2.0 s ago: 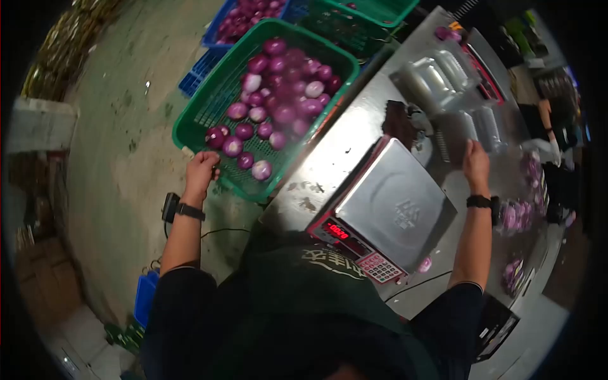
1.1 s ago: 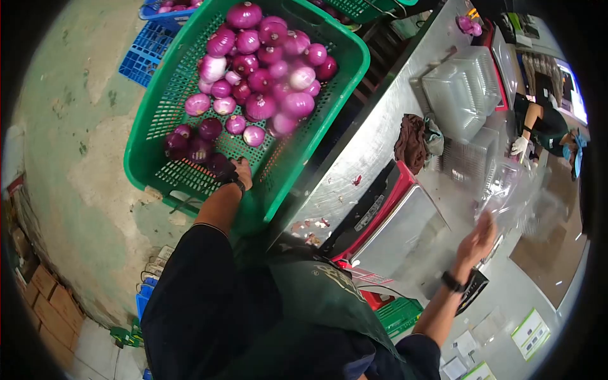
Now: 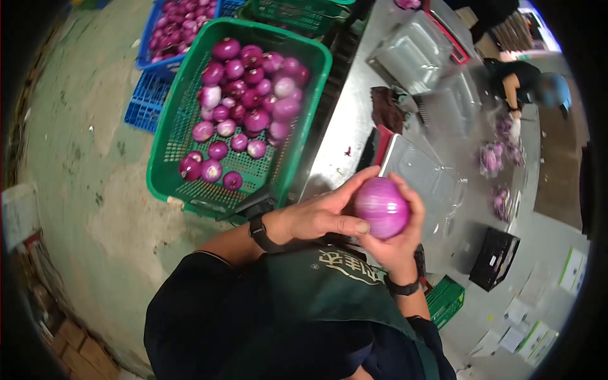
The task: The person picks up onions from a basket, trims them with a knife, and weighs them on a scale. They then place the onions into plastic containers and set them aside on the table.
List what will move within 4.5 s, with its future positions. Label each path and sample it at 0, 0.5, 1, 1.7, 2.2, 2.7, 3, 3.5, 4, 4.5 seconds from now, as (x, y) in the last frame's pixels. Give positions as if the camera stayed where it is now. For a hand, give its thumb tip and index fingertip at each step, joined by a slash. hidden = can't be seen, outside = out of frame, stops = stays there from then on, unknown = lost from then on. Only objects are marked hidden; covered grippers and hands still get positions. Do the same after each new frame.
clear plastic clamshell container: (425, 185) (425, 185) (425, 185) (425, 185) (425, 185) (425, 185) (425, 185) (425, 185) (425, 185) (426, 203)
large pale purple onion: (382, 207) (420, 220) (425, 222) (428, 235) (433, 236) (419, 222) stops
peeled purple onion: (257, 148) (257, 148) (262, 145) (310, 159) (391, 221) (407, 226) (401, 219) (401, 217) (404, 221) (396, 213)
left hand: (363, 228)/(379, 174) (259, 145)/(252, 153) (258, 135)/(266, 137) (297, 158)/(325, 146) (406, 264)/(411, 194) (409, 244)/(428, 226) (401, 237)/(422, 214) (404, 235)/(415, 209) (409, 235)/(422, 215) (388, 230)/(377, 205)
right hand: (356, 227)/(403, 185) (407, 219)/(434, 200) (434, 214)/(436, 199) (458, 252)/(438, 225) (446, 260)/(456, 230) (420, 243)/(442, 226) (422, 238)/(446, 226) (419, 238)/(449, 220) (422, 240)/(450, 224) (453, 198)/(452, 188)

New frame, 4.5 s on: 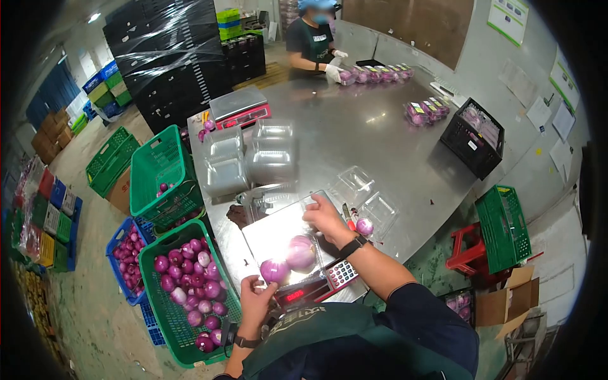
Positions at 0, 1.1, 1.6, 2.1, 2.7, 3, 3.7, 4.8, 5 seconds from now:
clear plastic clamshell container: (285, 242) (323, 239) (368, 211) (391, 109) stops
clear plastic clamshell container: (366, 197) (366, 197) (366, 197) (366, 197) (385, 209) (390, 209) (390, 220) (386, 256) (392, 257)
large pale purple onion: (301, 253) (342, 227) (384, 196) (398, 112) stops
peeled purple onion: (275, 270) (318, 245) (365, 205) (389, 105) stops
left hand: (275, 285)/(260, 278) (309, 260)/(302, 248) (325, 253)/(320, 248) (315, 248)/(311, 246) (307, 267)/(304, 264) (298, 275)/(295, 272) (312, 275)/(310, 272) (324, 275)/(320, 272) (323, 277)/(320, 273)
right hand: (303, 214)/(309, 203) (351, 240)/(352, 221) (398, 193)/(391, 197) (348, 163)/(353, 149) (365, 183)/(361, 167) (383, 187)/(396, 179) (388, 196)/(396, 190) (406, 235)/(414, 231) (412, 228)/(419, 221)

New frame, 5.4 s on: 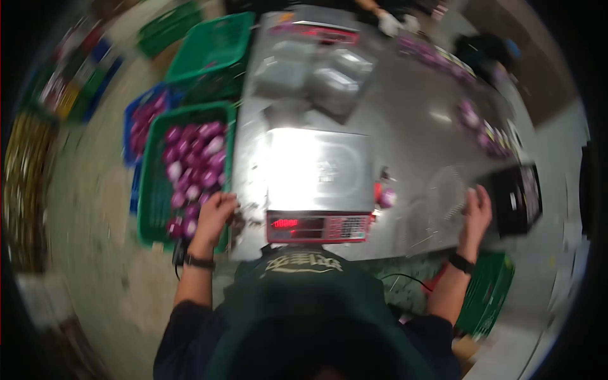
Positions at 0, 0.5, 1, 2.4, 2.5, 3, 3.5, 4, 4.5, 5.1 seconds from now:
clear plastic clamshell container: (442, 209) (297, 166) (296, 154) (296, 154) (296, 154) (296, 154) (296, 154) (296, 154) (299, 171) (301, 172)
large dark red onion: (176, 229) (176, 229) (173, 228) (289, 150) (298, 156) (312, 151) (316, 158) (311, 166) stops
small peeled purple onion: hidden (206, 200) (206, 200) (209, 202) (209, 203) (196, 151) (282, 172) (271, 174) (278, 169) (278, 169)
left hand: (235, 203)/(235, 199) (153, 223)/(154, 225) (176, 225)/(171, 220) (214, 198)/(216, 200) (213, 196)/(214, 198) (189, 160)/(205, 141) (290, 188)/(288, 161) (280, 190)/(266, 160) (262, 197)/(262, 192) (253, 171)/(250, 166)
right hand: (470, 191)/(477, 186) (319, 199)/(307, 190) (286, 194)/(284, 167) (269, 147)/(300, 140) (283, 148)/(305, 145) (301, 155)/(317, 138) (304, 173)/(327, 138) (315, 154)/(333, 133) (338, 209)/(335, 166) (348, 190)/(351, 184)

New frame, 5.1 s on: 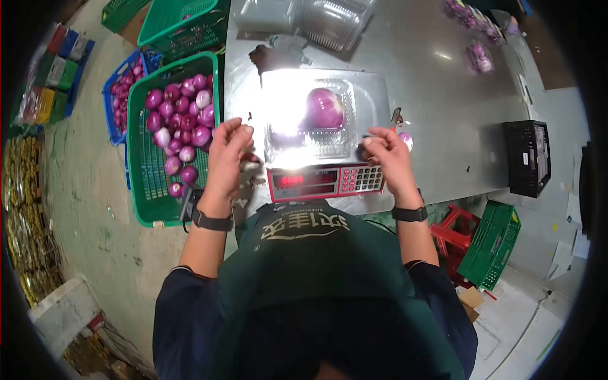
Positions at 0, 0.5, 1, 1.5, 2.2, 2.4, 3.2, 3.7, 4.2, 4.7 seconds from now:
clear plastic clamshell container: (309, 122) (349, 128) (425, 100) (476, 55) stops
clear plastic clamshell container: (334, 17) (334, 17) (334, 17) (340, 8) (337, 60) (324, 114) (270, 97) (270, 97) hidden hidden
large dark red onion: (324, 109) (371, 118) (449, 102) hidden hidden hidden hidden hidden hidden hidden
small peeled purple onion: (287, 116) (350, 119) (444, 81) hidden hidden hidden hidden hidden hidden hidden
purple and white onion: (190, 193) (190, 193) (190, 193) (190, 193) (190, 193) (189, 191) (180, 167) (168, 152) hidden hidden
small dark purple onion: (209, 193) (209, 193) (209, 193) (209, 193) (209, 193) (209, 193) (210, 192) (210, 192) (179, 154) hidden
left hand: (248, 129)/(244, 122) (343, 121)/(313, 106) (337, 120)/(330, 106) (196, 176)/(195, 176) (179, 193)/(175, 193) (190, 188)/(182, 192) (170, 164)/(182, 158) (219, 193)/(217, 196) (188, 168)/(193, 146) (253, 151)/(247, 92)
right hand: (367, 141)/(368, 132) (407, 144)/(406, 134) (458, 103)/(442, 101) (369, 7)/(369, 4) (319, 80)/(337, 76) (315, 143)/(327, 134) (168, 177)/(158, 145) (152, 146)/(166, 138) (257, 85)/(258, 86) (320, 127)/(347, 75)

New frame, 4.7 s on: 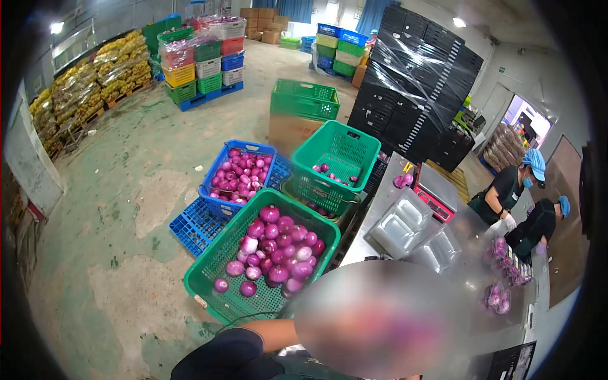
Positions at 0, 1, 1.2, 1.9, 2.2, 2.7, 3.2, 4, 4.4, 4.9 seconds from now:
clear plastic clamshell container: hidden hidden hidden (388, 333) (402, 345) (454, 336) (491, 317) stops
clear plastic clamshell container: (437, 250) (437, 250) (437, 250) (437, 250) (437, 250) (437, 250) (437, 256) (415, 300) (395, 319) (395, 319)
purple and white onion: hidden hidden hidden (407, 339) (421, 351) (463, 342) hidden hidden hidden hidden
small dark purple onion: hidden hidden hidden (390, 334) (406, 345) (464, 330) hidden hidden hidden hidden
round magenta onion: (248, 288) (248, 288) (248, 288) (248, 288) (248, 288) (248, 288) (248, 288) (248, 288) (247, 287) (301, 287)
left hand: (379, 341)/(397, 313) (377, 347)/(368, 324) (372, 348)/(366, 340) (378, 344)/(379, 330) (395, 352)/(397, 339) (397, 345)/(395, 338) (303, 319)/(301, 316) (244, 293)/(239, 291) (256, 290)/(243, 281) (292, 274)/(303, 287)
right hand: (403, 341)/(428, 319) (424, 318)/(434, 309) (427, 329)/(437, 312) (413, 361)/(416, 354) (434, 361)/(428, 357) (471, 343)/(463, 340) (449, 277)/(451, 270) (405, 311)/(416, 314) (368, 331)/(379, 319) (291, 294)/(305, 269)

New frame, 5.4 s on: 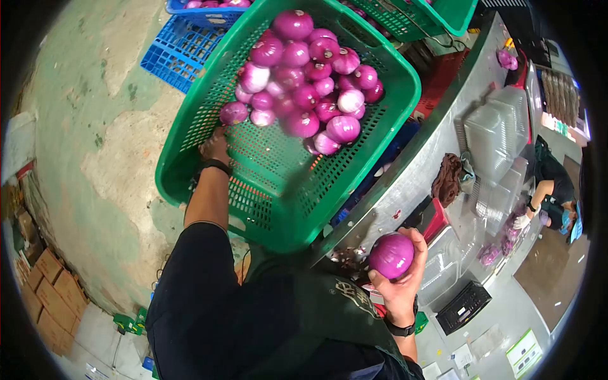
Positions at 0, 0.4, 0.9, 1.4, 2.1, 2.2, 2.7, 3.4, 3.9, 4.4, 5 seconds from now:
clear plastic clamshell container: (444, 261) (444, 261) (444, 261) (444, 261) (444, 261) (444, 261) (429, 286) (433, 273) (458, 248) (502, 246) (502, 246)
round magenta onion: (391, 255) (412, 268) (444, 303) (445, 302) (436, 283) (436, 283) (436, 283) (439, 289) (461, 275) hidden hidden
small magenta onion: (215, 141) (213, 150) (367, 210) (441, 316) (430, 291) (430, 291) (430, 291) (440, 291) (472, 271) hidden hidden
left hand: (221, 145)/(214, 135) (224, 157)/(221, 149) (350, 225)/(382, 184) (432, 337)/(459, 311) (426, 295)/(433, 279) (422, 291)/(423, 277) (422, 313)/(422, 307) (427, 304)/(435, 291) (441, 310)/(442, 301) (397, 282)/(393, 272) (259, 209)/(258, 206)
right hand: (371, 272)/(410, 233) (399, 289)/(429, 246) (432, 320)/(466, 297) (437, 321)/(464, 315) (453, 298)/(461, 291) (459, 292)/(463, 283) (435, 315)/(459, 305) (436, 316)/(439, 298) (468, 285)/(466, 275) (503, 258)/(506, 251) (498, 212)/(498, 219)

